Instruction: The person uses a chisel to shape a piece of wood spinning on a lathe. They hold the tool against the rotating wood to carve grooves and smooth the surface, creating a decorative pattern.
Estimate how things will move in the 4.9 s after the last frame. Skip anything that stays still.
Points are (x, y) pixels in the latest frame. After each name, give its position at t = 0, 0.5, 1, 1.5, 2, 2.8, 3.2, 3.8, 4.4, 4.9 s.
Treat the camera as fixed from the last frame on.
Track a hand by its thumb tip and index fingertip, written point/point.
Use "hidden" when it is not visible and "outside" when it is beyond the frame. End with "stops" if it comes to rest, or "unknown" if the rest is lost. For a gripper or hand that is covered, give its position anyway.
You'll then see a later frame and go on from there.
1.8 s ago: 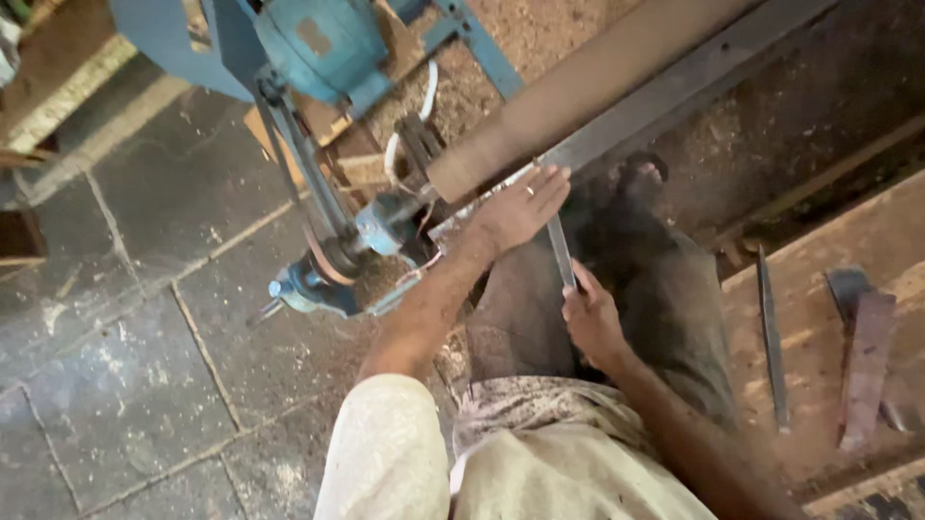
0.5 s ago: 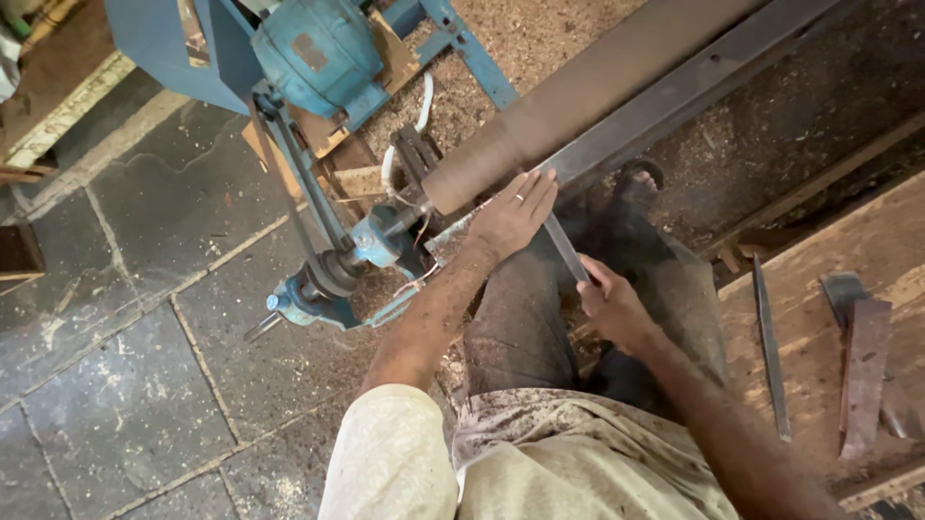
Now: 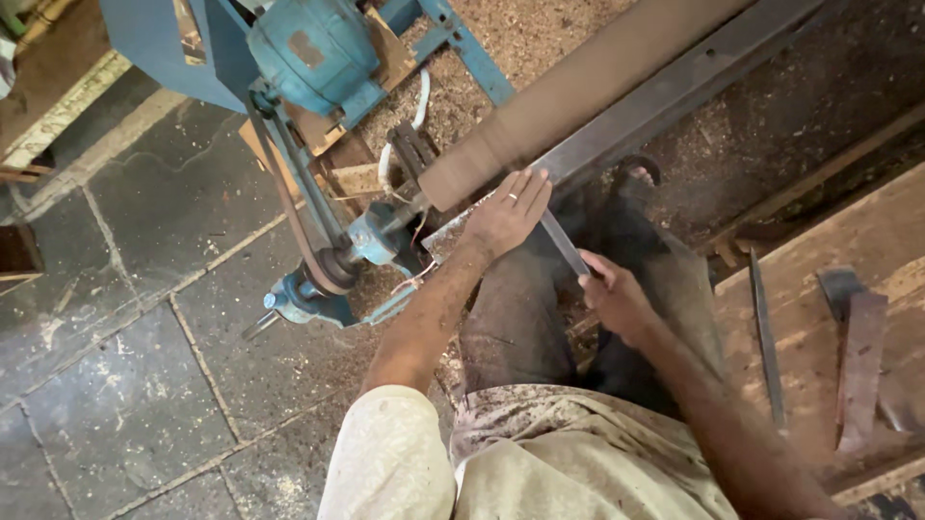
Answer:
flat steel chisel: (561, 240) (551, 247) (552, 247) (552, 240) (556, 235) (575, 233) (491, 298) (556, 240) (560, 236) (571, 222)
left hand: (532, 212)/(544, 184) (534, 213)/(549, 183) (536, 214)/(552, 185) (536, 207)/(551, 177) (536, 208)/(550, 176) (530, 225)/(546, 194) (520, 342)/(500, 299) (557, 269)/(547, 266) (538, 219)/(552, 185) (537, 210)/(544, 179)
right hand: (580, 282)/(572, 254) (557, 291)/(557, 263) (558, 294)/(562, 265) (559, 288)/(562, 260) (568, 285)/(567, 257) (618, 275)/(609, 248) (551, 332)/(521, 295) (582, 298)/(575, 291) (575, 281)/(576, 252) (609, 260)/(597, 234)

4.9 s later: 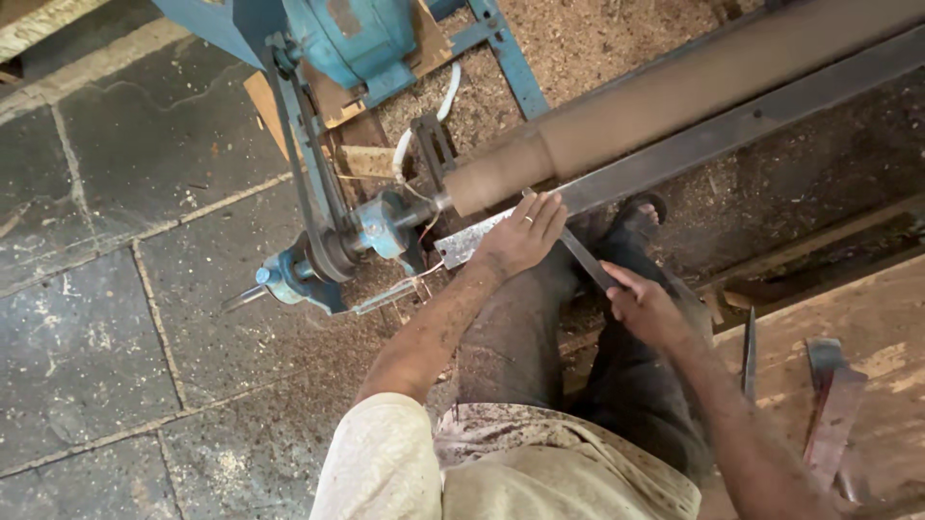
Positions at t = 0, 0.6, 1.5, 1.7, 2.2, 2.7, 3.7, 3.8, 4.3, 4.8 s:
flat steel chisel: (578, 251) (552, 264) (554, 267) (550, 264) (556, 262) (546, 268) (546, 267) (541, 270) (527, 274) (538, 269)
left hand: (548, 234)/(560, 205) (536, 237)/(554, 206) (529, 237)/(551, 205) (534, 231)/(556, 201) (521, 241)/(533, 209) (517, 240)/(533, 208) (510, 245)/(521, 216) (508, 247)/(522, 216) (504, 246)/(524, 216) (505, 248)/(513, 218)
right hand: (607, 293)/(599, 266) (560, 307)/(563, 279) (561, 309)/(561, 282) (551, 309)/(556, 282) (584, 304)/(578, 274) (562, 310)/(562, 284) (572, 305)/(567, 273) (562, 309)/(558, 280) (533, 318)/(539, 288) (566, 310)/(561, 277)

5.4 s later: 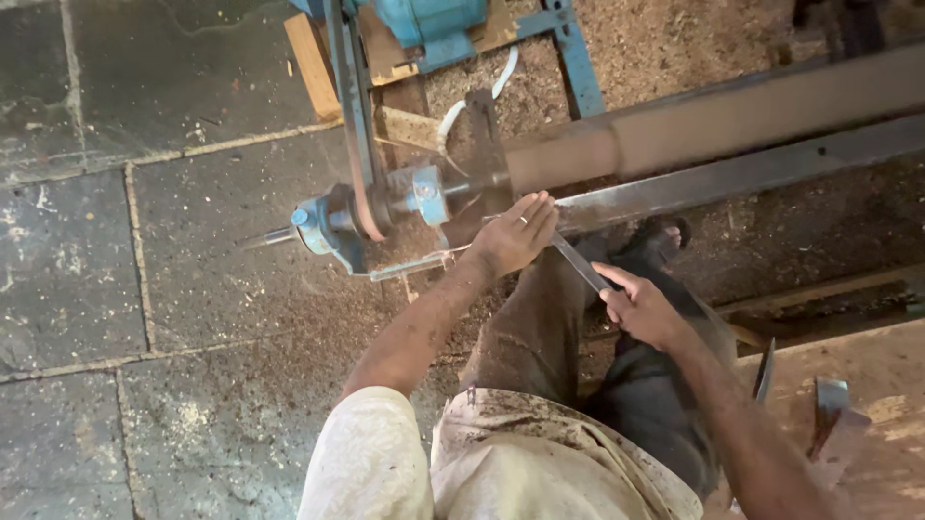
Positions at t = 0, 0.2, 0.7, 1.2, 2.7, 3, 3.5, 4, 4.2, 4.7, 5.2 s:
flat steel chisel: (575, 260) (574, 265) (521, 281) (596, 290) (555, 268) (556, 265) (550, 273) (553, 268) (555, 267) stops
left hand: (538, 239)/(548, 211) (545, 245)/(548, 212) (496, 316)/(486, 293) (595, 307)/(615, 292) (532, 235)/(543, 215) (530, 231)/(547, 211) (532, 237)/(547, 217) (534, 234)/(543, 213) stops
right hand: (601, 294)/(591, 267) (602, 292)/(589, 264) (551, 324)/(547, 296) (621, 350)/(625, 314) (568, 312)/(569, 277) (566, 305)/(567, 272) (550, 316)/(558, 284) (562, 311)/(564, 279) (565, 307)/(567, 276) (569, 306)/(568, 272) (575, 300)/(572, 268)

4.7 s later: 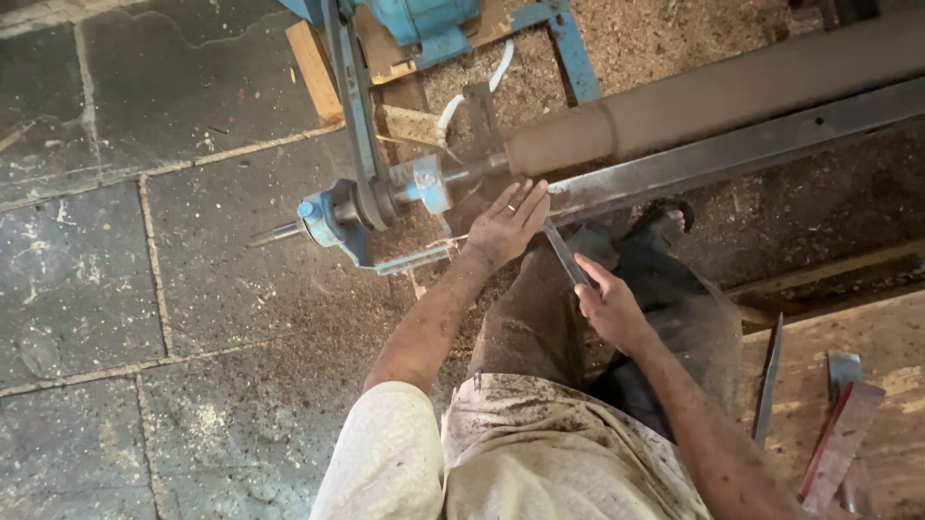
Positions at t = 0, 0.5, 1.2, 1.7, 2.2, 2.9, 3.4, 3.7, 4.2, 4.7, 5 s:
flat steel chisel: (562, 251) (567, 252) (544, 265) (545, 263) (549, 262) (559, 258) (567, 251) (583, 257) (619, 254) (552, 280) (554, 278)
left hand: (540, 221)/(545, 196) (537, 222)/(544, 197) (537, 239)/(551, 218) (538, 235)/(548, 215) (538, 231)/(546, 211) (532, 226)/(546, 203) (530, 239)/(546, 207) (538, 302)/(527, 257) (626, 298)/(611, 253) (531, 250)/(551, 229) (536, 245)/(549, 225)
right hand: (577, 292)/(575, 259) (583, 286)/(579, 255) (545, 312)/(556, 284) (550, 309)/(558, 279) (556, 305)/(561, 273) (573, 290)/(573, 258) (592, 288)/(585, 256) (580, 307)/(591, 276) (612, 327)/(610, 315) (563, 323)/(561, 311) (561, 321)/(564, 294)

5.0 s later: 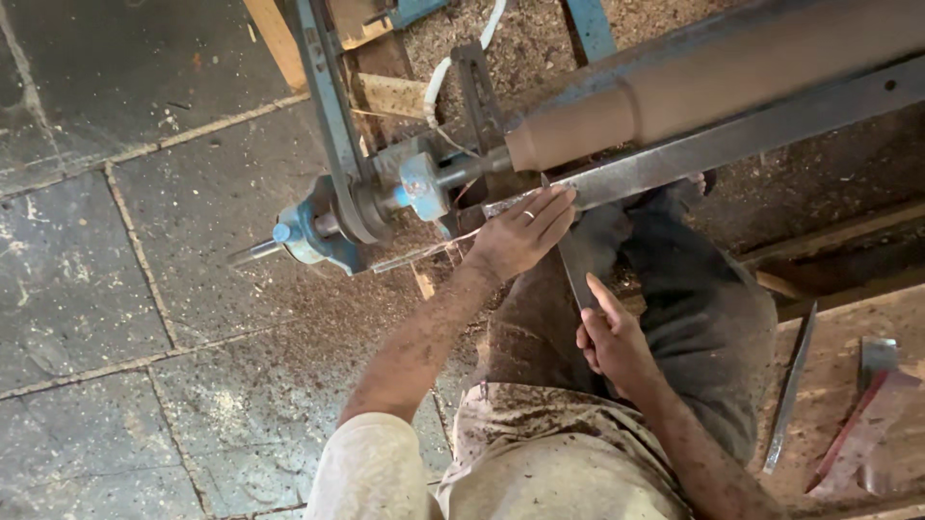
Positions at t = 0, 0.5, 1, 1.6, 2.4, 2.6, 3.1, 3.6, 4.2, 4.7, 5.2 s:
flat steel chisel: (574, 266) (572, 260) (559, 261) (572, 259) (577, 258) (579, 255) (586, 250) (582, 248) (577, 253) (603, 244) (575, 254)
left hand: (552, 231)/(567, 209) (551, 230)/(565, 206) (547, 228)/(561, 206) (546, 229)/(562, 199) (555, 224)/(575, 199) (560, 224)/(579, 196) (557, 224)/(578, 193) (556, 220)/(572, 191) (560, 219)/(575, 189) stops
right hand: (583, 312)/(585, 277) (581, 310)/(584, 277) (563, 308)/(570, 275) (582, 301)/(582, 264) (586, 303)/(588, 268) (586, 299)/(588, 265) (598, 295)/(598, 260) (596, 290)/(594, 257) (586, 292)/(587, 259) (623, 278)/(617, 245) (579, 290)/(582, 259)

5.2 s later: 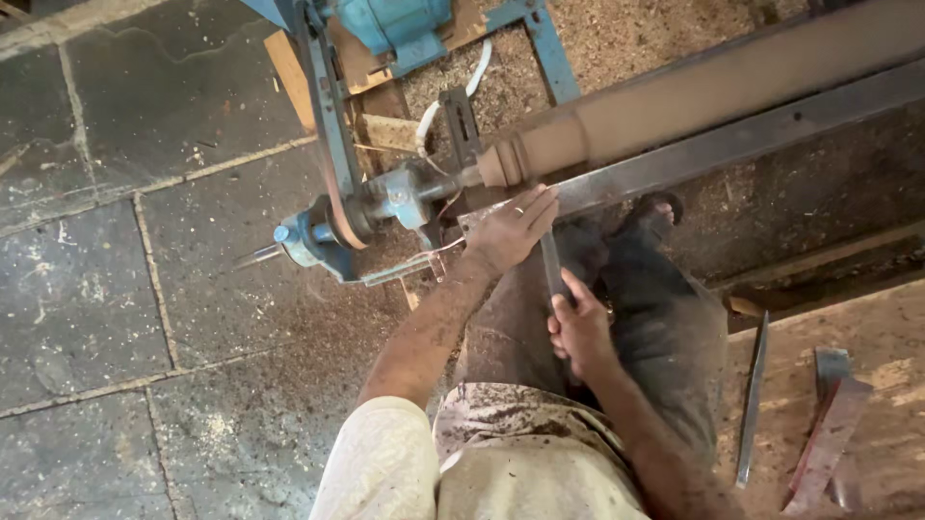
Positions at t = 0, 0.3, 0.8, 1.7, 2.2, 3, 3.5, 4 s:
flat steel chisel: (551, 263) (544, 261) (579, 253) (574, 268) (598, 258) (580, 261) (598, 251) (592, 251)
left hand: (539, 227)/(554, 202) (537, 227)/(553, 200) (538, 223)/(558, 194) (549, 235)/(574, 204) (575, 228)/(599, 206) (583, 225)/(591, 206) (574, 222)/(593, 198) (579, 221)/(592, 199)
right hand: (555, 298)/(558, 271) (543, 297)/(552, 269) (590, 285)/(586, 257) (590, 306)/(586, 264) (603, 290)/(604, 261) (580, 295)/(585, 267) (608, 285)/(604, 255) (592, 283)/(595, 252)

